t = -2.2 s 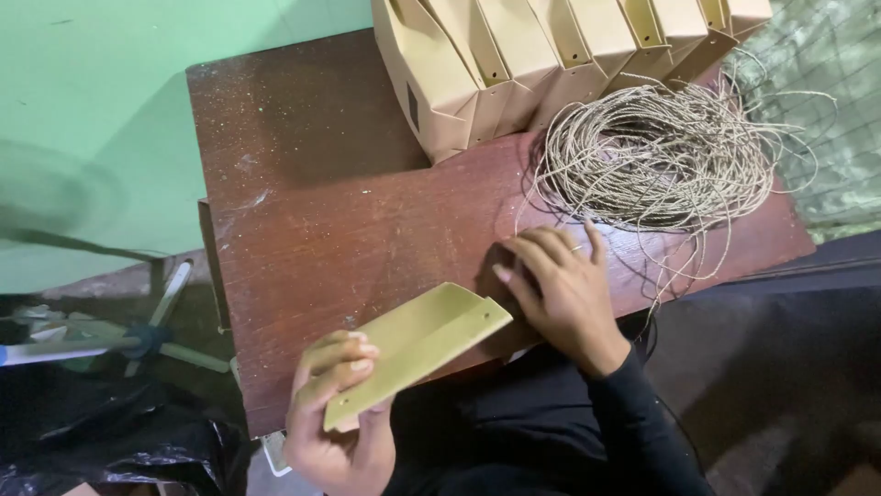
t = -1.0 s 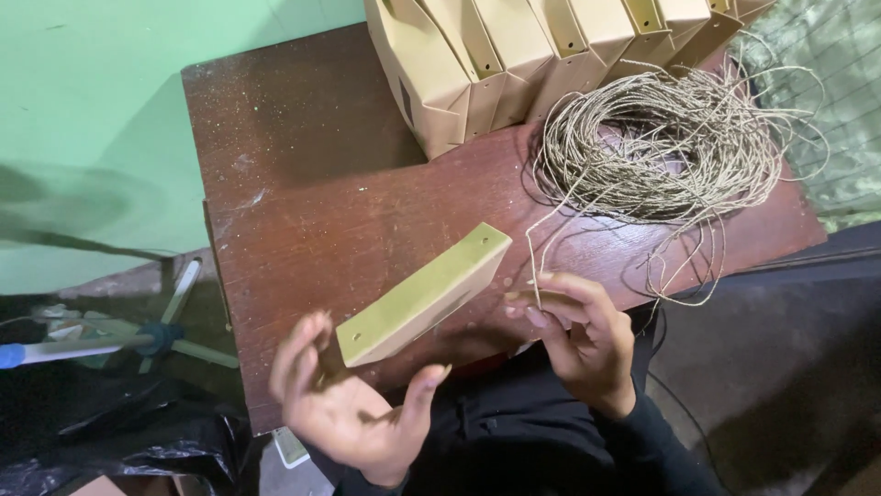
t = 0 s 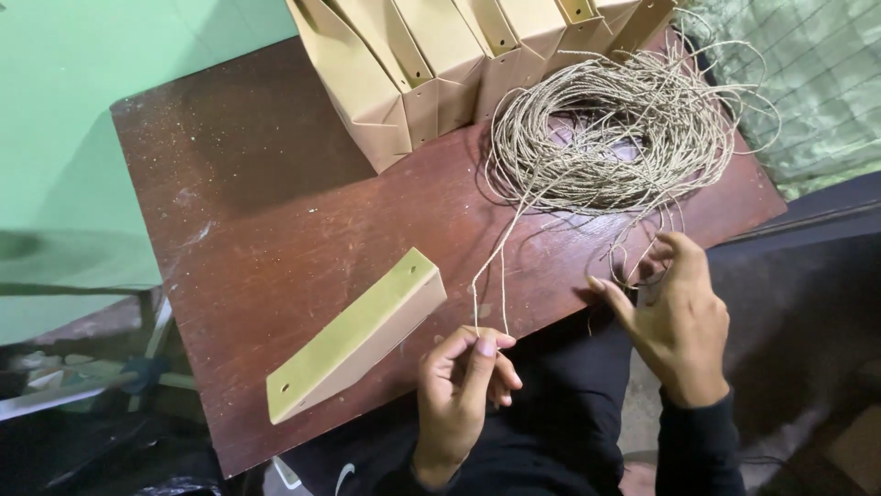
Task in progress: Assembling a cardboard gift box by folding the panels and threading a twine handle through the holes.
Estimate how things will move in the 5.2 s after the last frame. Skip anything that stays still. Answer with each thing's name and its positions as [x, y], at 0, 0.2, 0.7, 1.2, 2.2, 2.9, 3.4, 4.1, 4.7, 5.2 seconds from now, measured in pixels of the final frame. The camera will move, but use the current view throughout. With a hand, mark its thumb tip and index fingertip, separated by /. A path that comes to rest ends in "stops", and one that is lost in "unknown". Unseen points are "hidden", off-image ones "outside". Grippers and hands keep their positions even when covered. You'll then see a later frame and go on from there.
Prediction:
piece of twine: [476, 287] [480, 291] [478, 321] [489, 399] [430, 405] [434, 409] [433, 400] [444, 388] [447, 371] [462, 388]
left hand: [490, 336]/[512, 349] [494, 343]/[517, 356] [486, 380]/[508, 395] outside [467, 494]/outside outside outside [470, 493]/[464, 494] [476, 479]/[445, 490] outside
right hand: [594, 285]/[660, 239] [603, 266]/[623, 229] [591, 174]/[596, 169] [517, 119]/[515, 114] [514, 140]/[536, 139] [508, 177]/[539, 175] [490, 337]/[470, 303] [497, 348]/[502, 347] [508, 250]/[498, 231] [479, 192]/[484, 170]

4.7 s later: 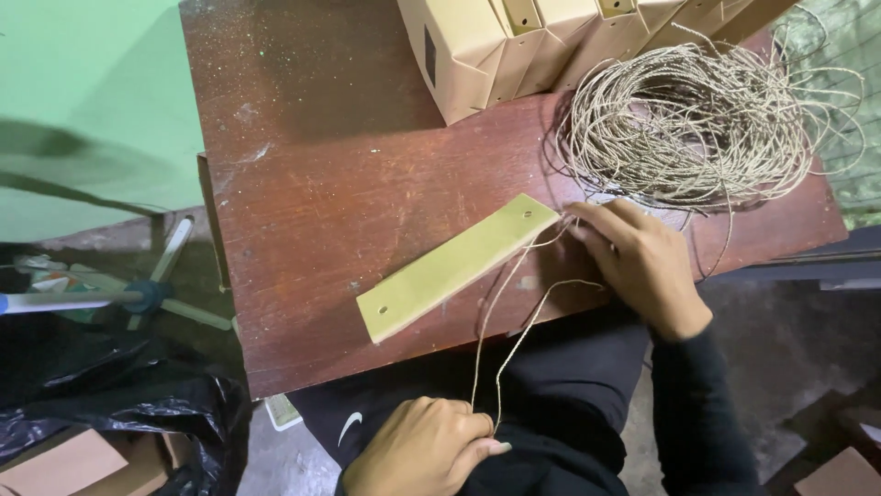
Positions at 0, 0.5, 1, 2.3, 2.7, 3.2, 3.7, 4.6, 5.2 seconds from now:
piece of twine: [487, 338] [502, 355] [490, 340] [499, 404] [466, 396] [448, 396] [453, 400] [467, 411] [463, 421]
left hand: [506, 444]/[469, 450] [479, 458]/[436, 477] [483, 446]/[436, 458] [507, 413]/[504, 384] [445, 379]/[440, 392] [420, 385]/[415, 391] [437, 374]/[419, 377] [450, 395]/[437, 396] [436, 396]/[427, 406]
right hand: [576, 227]/[568, 206] [555, 163]/[565, 142] [614, 259]/[597, 244] [502, 404]/[510, 403] [475, 401]/[489, 399] [465, 396]/[475, 391] [457, 412]/[473, 403] [467, 420]/[487, 416] [467, 424]/[482, 431]

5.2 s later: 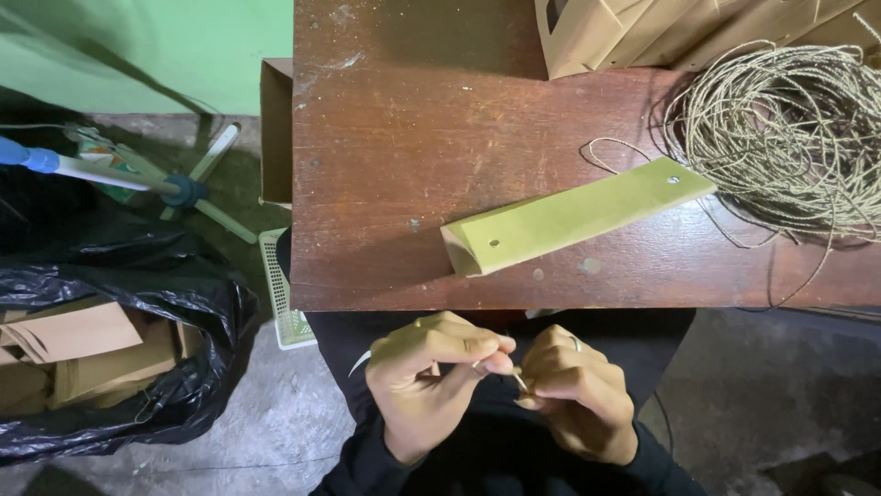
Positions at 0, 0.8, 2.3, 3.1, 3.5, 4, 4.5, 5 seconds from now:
tan cardboard gift box: [574, 218] [574, 218] [574, 218] [558, 237] [554, 236] [552, 249] stops
piece of twine: [520, 382] [539, 379] [562, 338] [534, 305] [529, 305] [526, 316] [517, 325] [513, 329]
left hand: [503, 350]/[493, 357] [534, 337]/[522, 345] [466, 316]/[453, 299] [498, 282]/[486, 281] [498, 282]/[486, 285] [501, 302]/[493, 297] [480, 320]/[469, 305] [492, 331]/[480, 317]
right hand: [519, 386]/[530, 397] [535, 406]/[549, 404] [592, 348]/[603, 342] [569, 324]/[574, 319] [572, 328]/[575, 322] [527, 313]/[547, 302] [523, 305]/[544, 309] [516, 311]/[544, 308]

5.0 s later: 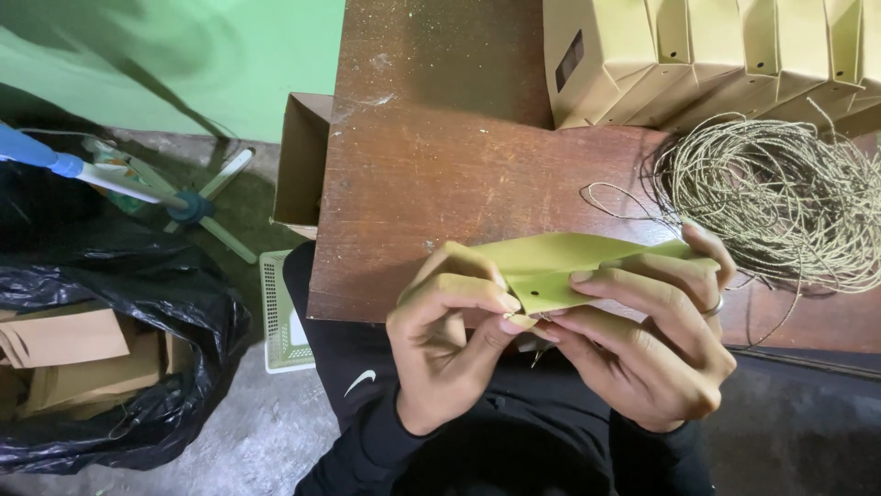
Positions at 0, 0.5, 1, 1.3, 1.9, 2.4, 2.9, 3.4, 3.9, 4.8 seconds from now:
tan cardboard gift box: [567, 267] [568, 268] [566, 269] [569, 271] [511, 268] [366, 223] [292, 218] [368, 230] [478, 275] [572, 347]
piece of twine: [534, 322] [500, 307] [461, 307] [447, 310] [517, 307] [497, 292] [496, 312] [501, 298] [498, 295] [572, 360]
left hand: [521, 317]/[510, 306] [474, 296]/[461, 310] [354, 294]/[323, 302] [549, 362]/[553, 278] [475, 285]/[488, 279] [235, 234]/[252, 231] [149, 241]/[147, 222] [246, 234]/[264, 215] [413, 267]/[422, 255] [610, 383]/[631, 307]
right hand: [534, 312]/[559, 309] [543, 306]/[562, 310] [552, 320]/[563, 318] [555, 328]/[561, 318] [585, 342]/[589, 331] [736, 350]/[704, 352] [842, 372]/[820, 380] [869, 417]/[865, 402] [643, 327]/[651, 337] [654, 321]/[661, 319]

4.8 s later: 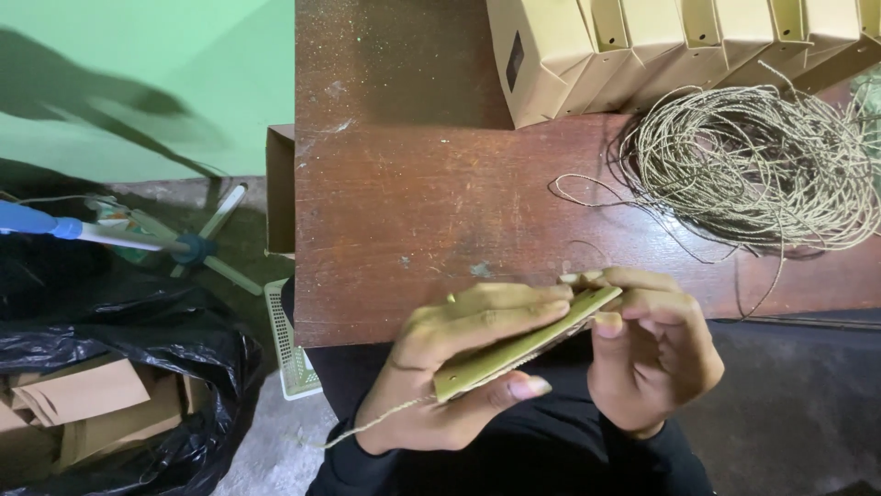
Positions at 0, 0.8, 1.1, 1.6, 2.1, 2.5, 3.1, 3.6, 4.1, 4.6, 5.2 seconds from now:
piece of twine: [520, 364] [546, 331] [547, 325] [546, 321] [548, 321] [554, 321] [540, 331] [536, 329] [542, 329] [546, 330] [551, 337]
left hand: [543, 386]/[561, 306] [501, 340]/[528, 301] [504, 340]/[531, 298] [509, 344]/[537, 298] [509, 344]/[537, 298] [518, 346]/[548, 298] [512, 344]/[539, 299] [505, 346]/[529, 303] [507, 347]/[532, 300] [511, 352]/[533, 303] [520, 361]/[541, 304]
right hand: [604, 312]/[613, 308] [612, 310]/[638, 330] [609, 312]/[633, 329] [608, 312]/[634, 332] [605, 313]/[630, 334] [605, 312]/[631, 333] [583, 319]/[605, 324] [585, 304]/[588, 295] [593, 301]/[598, 295] [595, 303]/[603, 297] [598, 300]/[619, 301]

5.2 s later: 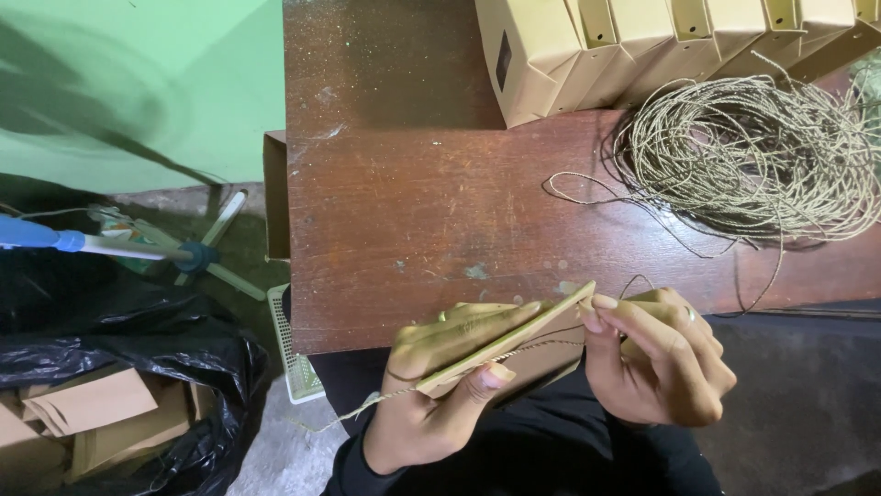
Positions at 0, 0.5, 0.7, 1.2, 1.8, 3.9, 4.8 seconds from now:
tan cardboard gift box: [515, 349] [515, 349] [519, 355] [507, 318] [459, 279] [429, 262] [430, 244]
piece of twine: [542, 342] [545, 338] [604, 255] [581, 326] [565, 308] [600, 262] [587, 257]
left hand: [509, 369]/[530, 309] [507, 372]/[530, 311] [515, 385]/[535, 320] [563, 408]/[570, 355] [543, 343]/[567, 324] [501, 315]/[495, 332] [499, 350]/[466, 324]
right hand: [590, 302]/[611, 303] [587, 307]/[608, 307] [584, 309]/[608, 316] [613, 349]/[622, 334] [589, 332]/[589, 271] [667, 379]/[650, 363] [526, 336]/[527, 338]

